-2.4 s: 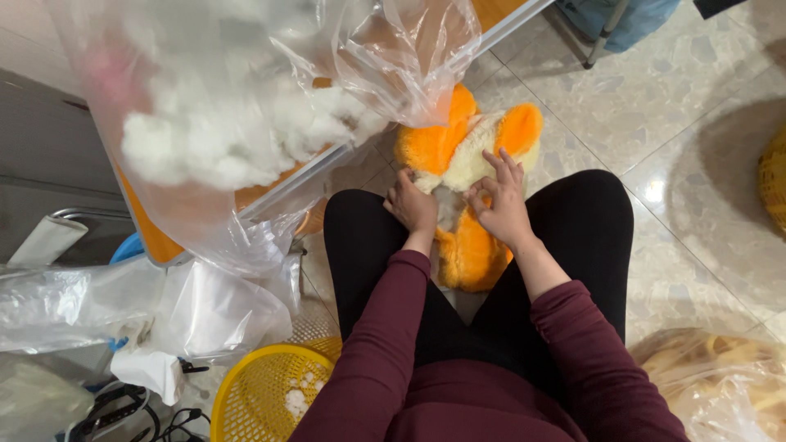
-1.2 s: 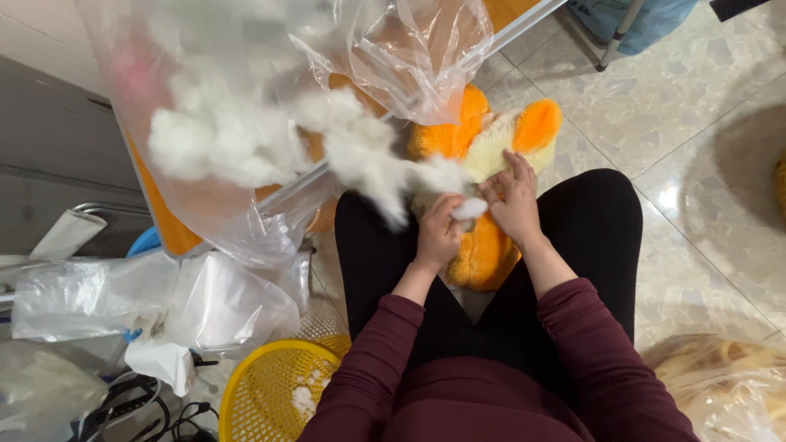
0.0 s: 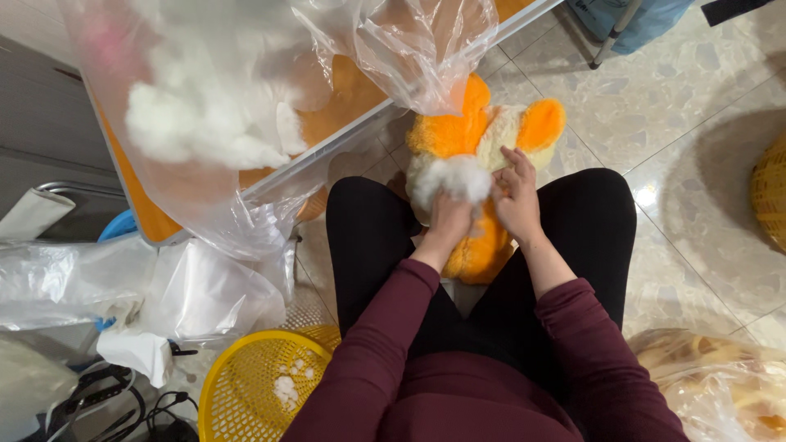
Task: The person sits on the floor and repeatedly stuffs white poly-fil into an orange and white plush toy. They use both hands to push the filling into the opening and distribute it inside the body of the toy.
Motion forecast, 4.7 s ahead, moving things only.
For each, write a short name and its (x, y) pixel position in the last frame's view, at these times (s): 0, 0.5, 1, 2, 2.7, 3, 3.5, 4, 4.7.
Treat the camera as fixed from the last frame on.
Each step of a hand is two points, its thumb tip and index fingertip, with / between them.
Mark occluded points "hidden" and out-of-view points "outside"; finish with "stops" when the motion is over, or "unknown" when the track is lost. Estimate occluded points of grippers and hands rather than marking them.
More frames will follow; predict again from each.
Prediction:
large clump of white poly-fil: (450, 180) (466, 181) (484, 188) (474, 206) (464, 201) hidden hidden hidden hidden
left hand: (472, 219)/(473, 205) (482, 223)/(488, 206) (481, 194)/(473, 175) (466, 179)/(469, 128) (449, 207)/(457, 142) (467, 161)/(484, 122) (479, 174)/(489, 132) (478, 160)/(480, 146) (456, 192)/(446, 194)
right hand: (489, 183)/(491, 183) (504, 194)/(508, 175) (497, 188)/(500, 178) (488, 190)/(492, 187) (489, 185)/(495, 184) (483, 193)/(490, 192) (493, 186)/(498, 185) (481, 194)/(487, 191) (496, 180)/(502, 184)

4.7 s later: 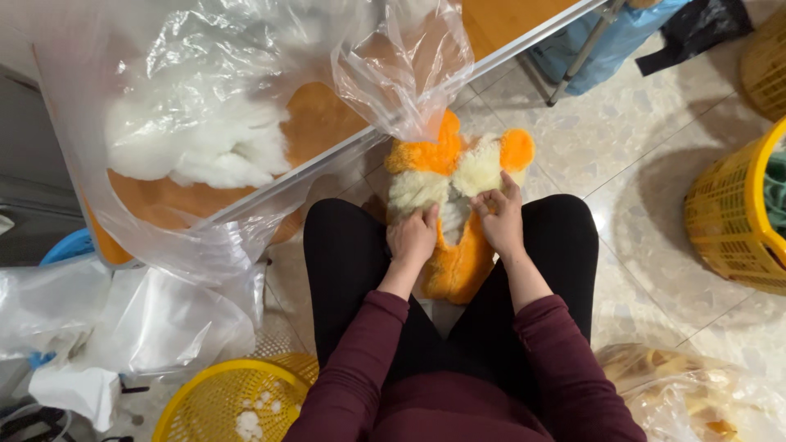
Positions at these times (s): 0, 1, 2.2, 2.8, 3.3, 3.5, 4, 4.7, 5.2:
orange and white plush toy: (454, 203) (461, 198) (452, 200) (452, 198) (453, 197) (456, 199) (452, 191) (457, 208) (498, 191)
left hand: (435, 211)/(425, 213) (435, 210)/(434, 214) (420, 212)/(407, 199) (465, 239)/(430, 183) (458, 226)/(444, 189) (446, 218)/(445, 191) (429, 221)/(432, 197) (444, 229)/(436, 215) unknown
right hand: (473, 200)/(479, 203) (474, 204)/(476, 202) (481, 207)/(485, 198) (462, 203)/(467, 202) (444, 229)/(449, 224) (452, 228)/(454, 216) (482, 228)/(496, 202) (457, 250)/(468, 209) (491, 235)/(499, 221)

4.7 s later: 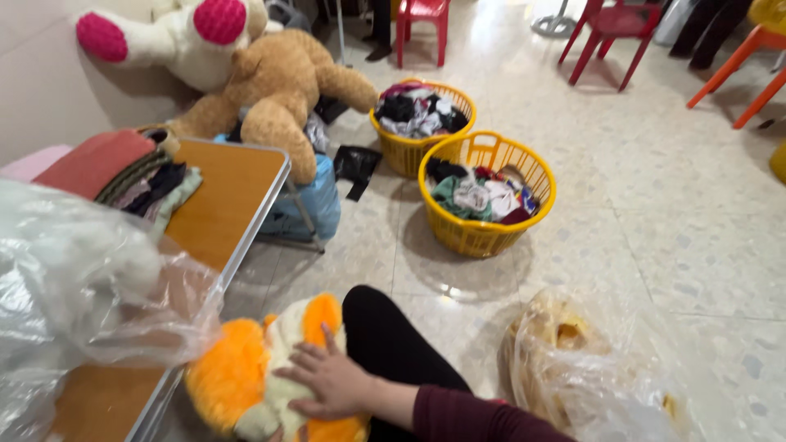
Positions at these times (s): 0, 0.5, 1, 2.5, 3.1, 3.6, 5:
orange and white plush toy: (280, 374) (290, 336) (287, 366) (281, 363) (288, 373) (288, 373) (287, 387)
right hand: (293, 403)/(276, 368) (314, 366)/(312, 352) (317, 362)/(315, 358) (293, 348)/(274, 350) (299, 363)/(291, 370) (304, 365)/(297, 370) (318, 401)/(295, 411)

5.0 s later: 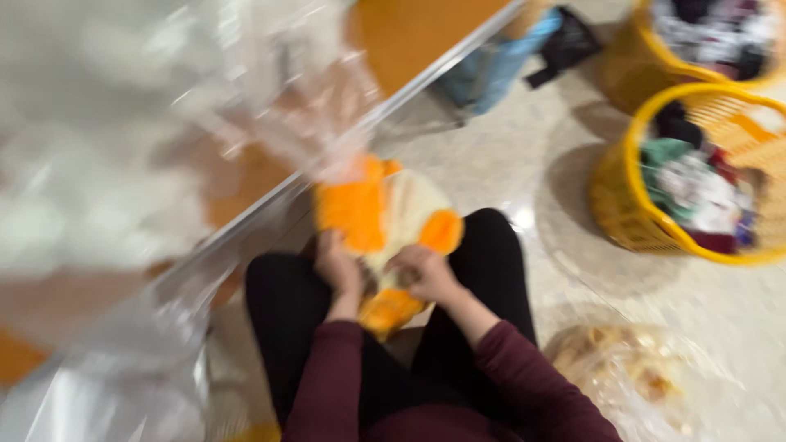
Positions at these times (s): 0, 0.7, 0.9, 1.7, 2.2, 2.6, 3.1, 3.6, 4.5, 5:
orange and white plush toy: (387, 243) (396, 229) (397, 230) (388, 235) (367, 235) (360, 227) (403, 236) (399, 237) (412, 234) (405, 233)
left hand: (338, 238)/(342, 235) (370, 239)/(349, 220) (375, 237)/(344, 229) (371, 251)/(349, 230) (328, 245)/(313, 232) (329, 247)/(308, 234) (387, 275)/(393, 254) (396, 266)/(387, 244) (379, 256)/(377, 253) (376, 252)/(375, 258)
right hand: (409, 277)/(389, 271) (414, 251)/(405, 244) (412, 250)/(405, 244) (412, 246)/(407, 228) (407, 255)/(408, 233) (409, 278)/(404, 251) (437, 242)/(442, 203) (417, 250)/(416, 217) (452, 210)/(458, 208) (431, 218)/(437, 212)

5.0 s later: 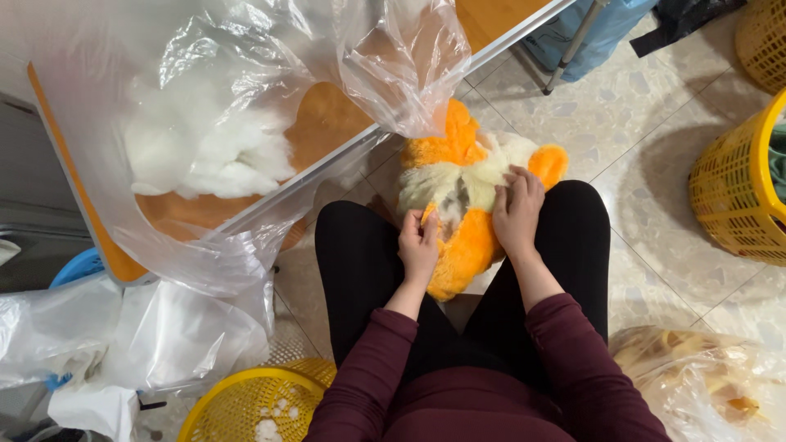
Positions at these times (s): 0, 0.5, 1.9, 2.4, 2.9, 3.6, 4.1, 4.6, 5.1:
orange and white plush toy: (467, 199) (465, 200) (457, 201) (455, 204) (451, 203) (460, 194) (461, 198) (454, 209) (453, 206)
left hand: (434, 214)/(432, 221) (440, 217)/(436, 223) (431, 209)/(420, 185) (432, 217)/(417, 201) (416, 212)/(405, 195) (429, 206)/(425, 205) (441, 208)/(431, 198) (308, 150)/(291, 133) (354, 154)/(355, 152)
right hand: (497, 187)/(505, 181) (477, 205)/(494, 204) (471, 224)/(477, 219) (471, 218)/(478, 211) (463, 222)/(472, 220) (469, 209)/(490, 209) (471, 209)/(484, 210) (466, 217)/(478, 214) (466, 215)/(478, 215)

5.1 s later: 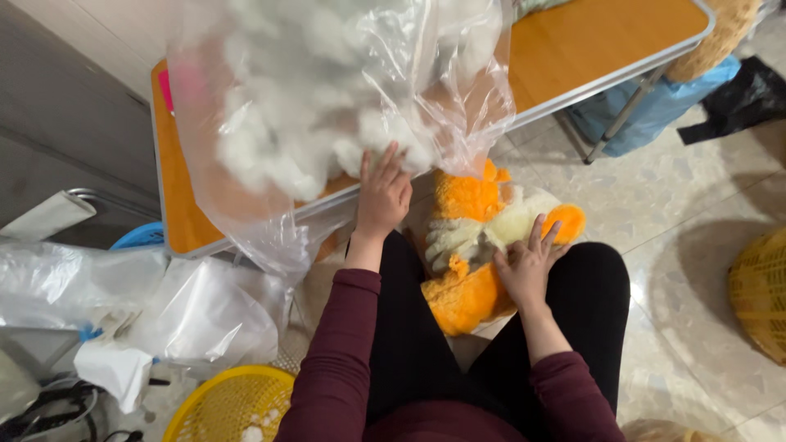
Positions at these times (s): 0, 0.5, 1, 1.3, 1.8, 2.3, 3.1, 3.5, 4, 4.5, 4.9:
small clump of white poly-fil: hidden hidden hidden (309, 180) (352, 191) (464, 240) (474, 243) (471, 243) hidden hidden hidden
left hand: (406, 178)/(407, 177) (412, 156)/(403, 131) (350, 181)/(327, 163) (326, 189)/(286, 179) (366, 208)/(353, 209) (450, 260)/(448, 247) (464, 264)/(462, 252) (474, 253)/(456, 208) (458, 227)/(456, 210) (473, 252)/(440, 200) (450, 233)/(446, 195)
right hand: (496, 253)/(508, 255) (496, 252)/(505, 255) (494, 254)/(504, 257) (494, 252)/(503, 255) (497, 249)/(506, 253) (500, 247)/(505, 250) (496, 247)/(506, 255) (495, 252)/(503, 259) (495, 257)/(503, 263) (493, 255)/(501, 262) (485, 266)/(495, 270)

